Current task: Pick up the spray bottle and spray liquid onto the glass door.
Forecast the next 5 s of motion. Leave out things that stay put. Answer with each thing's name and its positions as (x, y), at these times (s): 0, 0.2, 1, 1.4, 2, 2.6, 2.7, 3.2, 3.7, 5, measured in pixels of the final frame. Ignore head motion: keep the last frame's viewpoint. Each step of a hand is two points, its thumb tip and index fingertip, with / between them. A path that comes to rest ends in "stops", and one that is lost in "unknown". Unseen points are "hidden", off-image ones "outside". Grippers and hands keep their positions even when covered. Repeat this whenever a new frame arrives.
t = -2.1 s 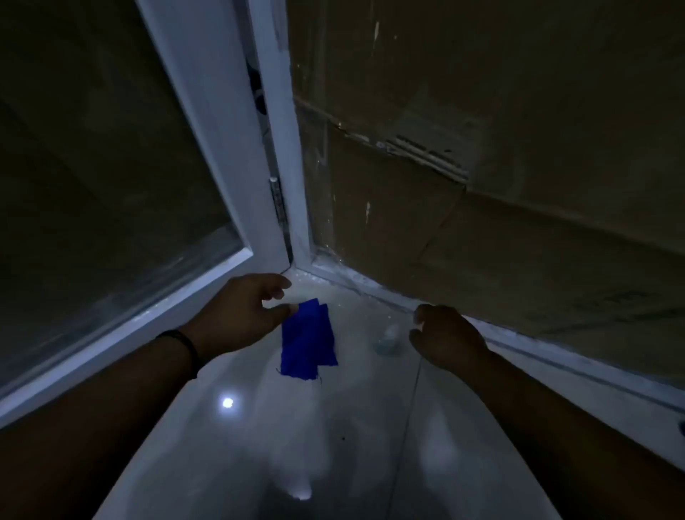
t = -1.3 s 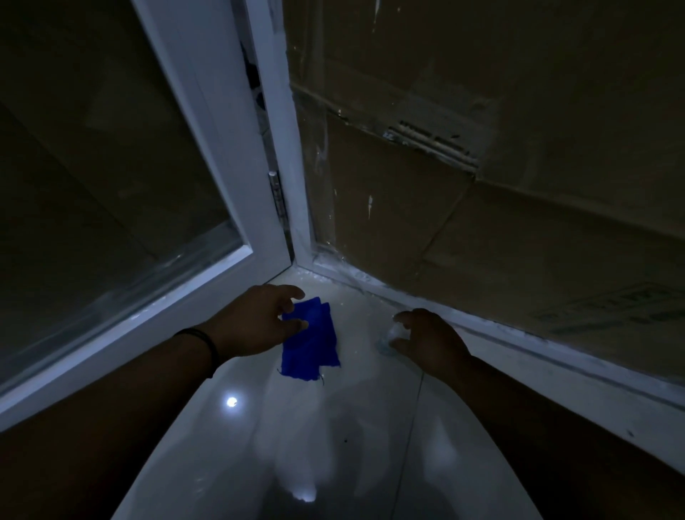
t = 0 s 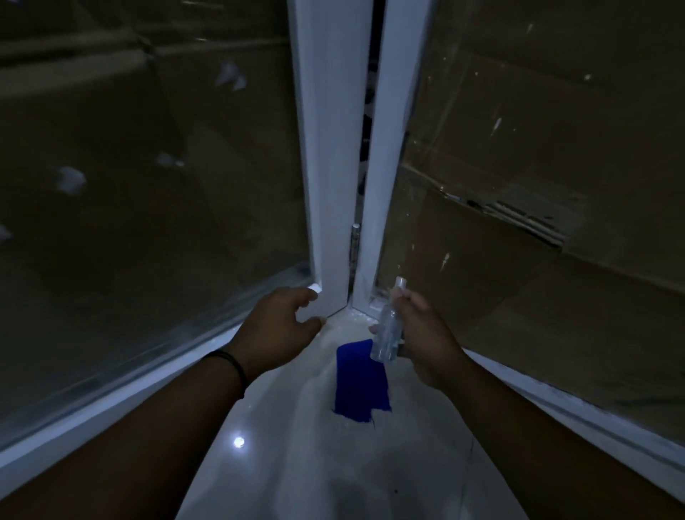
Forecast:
small clear spray bottle: (390, 325) (380, 312) hidden hidden hidden hidden hidden hidden hidden hidden
right hand: (394, 295)/(382, 299) (373, 274)/(365, 285) unknown

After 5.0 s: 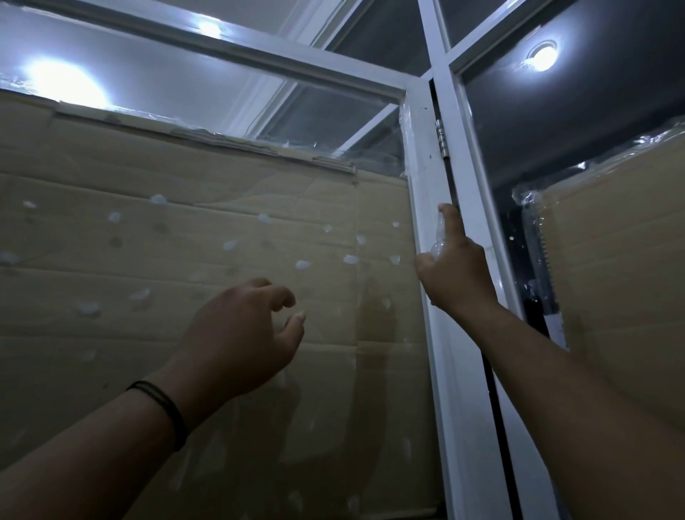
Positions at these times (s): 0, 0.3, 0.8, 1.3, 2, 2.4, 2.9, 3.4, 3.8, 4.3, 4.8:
small clear spray bottle: (438, 253) (437, 249) (436, 272) (409, 281) (384, 264) (365, 258) (304, 269) (275, 264) (261, 256) (271, 257) (212, 253)
left hand: (309, 308)/(301, 292) (313, 294)/(303, 281) (300, 304)/(290, 292) (258, 307)/(251, 295) (182, 291)/(184, 279) (169, 300)/(172, 289) (122, 284)/(129, 271) (36, 310)/(53, 296) (1, 307)/(12, 294) (1, 297)/(14, 291) outside/(2, 274)
right hand: (428, 252)/(440, 200) (429, 251)/(438, 203) (429, 273)/(445, 214) (399, 280)/(410, 225) (378, 263)/(385, 212) (357, 258)/(374, 187) (286, 268)/(312, 195) (261, 262)/(278, 193) (248, 254)/(257, 191) (257, 252)/(272, 184) (200, 251)/(220, 177)

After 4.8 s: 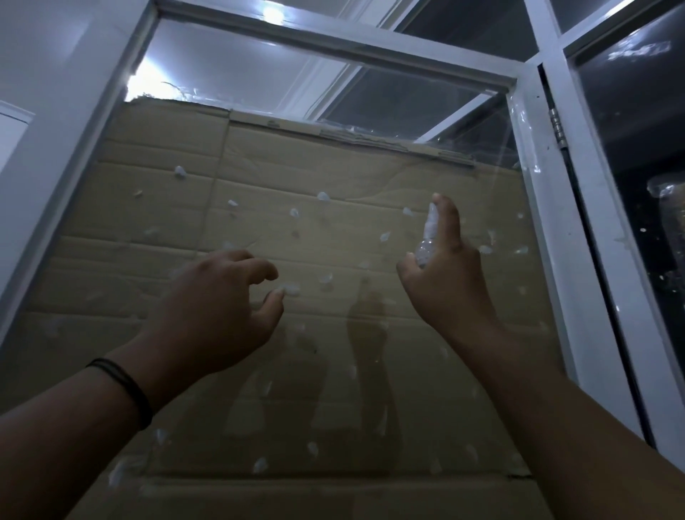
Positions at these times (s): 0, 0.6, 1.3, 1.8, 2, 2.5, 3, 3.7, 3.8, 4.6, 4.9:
small clear spray bottle: (425, 255) (349, 250) (341, 246) (275, 250) (251, 247) (221, 241) (215, 239) (190, 227) (199, 228) (150, 271) (141, 270)
left hand: (285, 289)/(277, 271) (207, 282)/(212, 252) (164, 278)/(168, 243) (142, 267)/(146, 241) (126, 264)/(127, 234) (89, 252)/(93, 226) (69, 240)/(72, 222) (54, 234)/(60, 222) (54, 235)/(59, 223) (41, 263)/(47, 258) (44, 282)/(57, 249)
right hand: (413, 253)/(436, 191) (339, 248)/(352, 184) (330, 245)/(344, 192) (267, 249)/(277, 172) (243, 244)/(252, 168) (212, 237)/(222, 170) (208, 235)/(215, 171) (184, 224)/(193, 143) (193, 225)/(204, 154) (141, 267)/(150, 203) (110, 258)/(163, 192)

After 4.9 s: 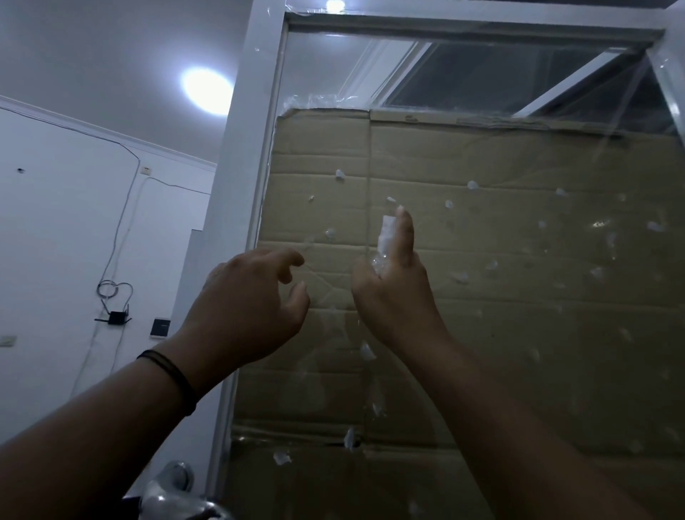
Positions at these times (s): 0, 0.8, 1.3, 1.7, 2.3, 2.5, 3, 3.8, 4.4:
small clear spray bottle: (381, 268) (394, 387) (459, 421) (424, 340) (429, 279) (428, 287) (461, 286) (538, 295) (576, 314)
left hand: (310, 283)/(307, 254) (422, 436)/(372, 335) (464, 449)/(464, 348) (445, 334)/(427, 267) (439, 276)/(439, 225) (437, 285)/(443, 239) (468, 281)/(474, 228) (539, 287)/(553, 241) (575, 306)/(591, 262)
right hand: (357, 259)/(393, 198) (374, 383)/(405, 317) (456, 427)/(462, 343) (512, 348)/(504, 308) (607, 303)/(576, 278) (620, 303)/(591, 281) (646, 311)/(611, 288) outside outside

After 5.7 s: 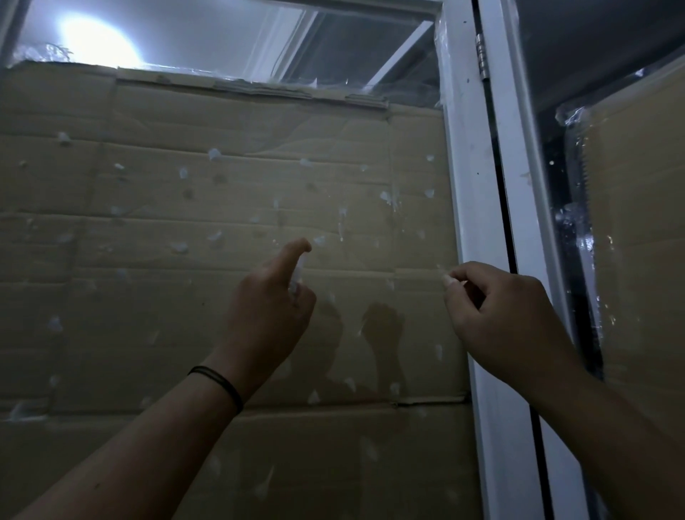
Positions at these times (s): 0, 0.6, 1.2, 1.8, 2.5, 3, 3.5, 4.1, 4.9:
small clear spray bottle: (294, 292) (388, 299) (431, 292) (430, 385) (468, 423) (512, 449) (512, 456) (515, 476) (459, 451)
left hand: (301, 284)/(310, 246) (395, 293)/(402, 243) (439, 282)/(445, 242) (446, 359)/(448, 339) (345, 410)/(341, 382) (333, 411)/(330, 399) (335, 419)/(329, 405) (324, 425)/(320, 417) (251, 432)/(252, 423)
right hand: (446, 280)/(436, 289) (499, 293)/(485, 301) (538, 299)/(524, 308) (406, 428)/(473, 321) (441, 424)/(471, 357) (486, 437)/(527, 365) (487, 446)/(511, 377) (490, 464)/(507, 402) (434, 445)/(472, 374)

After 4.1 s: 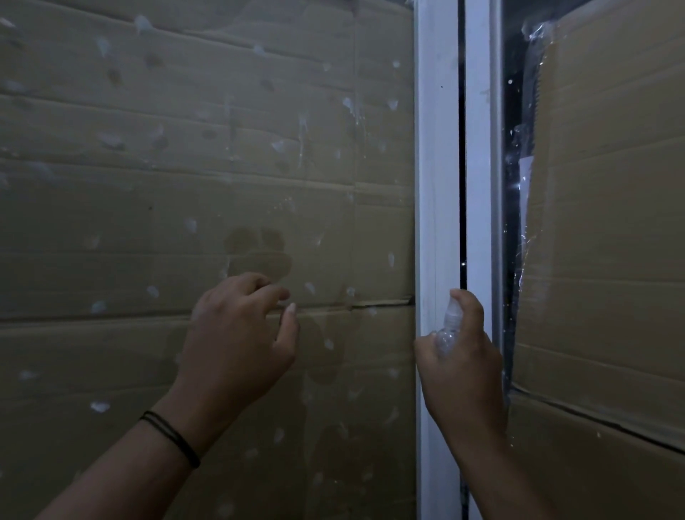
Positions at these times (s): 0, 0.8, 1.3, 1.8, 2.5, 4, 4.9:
small clear spray bottle: (446, 342) (406, 324) (411, 327) (405, 333) (286, 340) (99, 353) (20, 376)
left hand: (290, 311)/(285, 307) (219, 319)/(219, 314) (137, 309)/(151, 306) (139, 315)/(155, 312) (21, 319)/(53, 316) outside outside
right hand: (428, 336)/(447, 289) (385, 323)/(422, 262) (399, 323)/(429, 271) (393, 330)/(429, 263) (272, 331)/(299, 259) (105, 341)/(106, 251) (24, 370)/(11, 292)

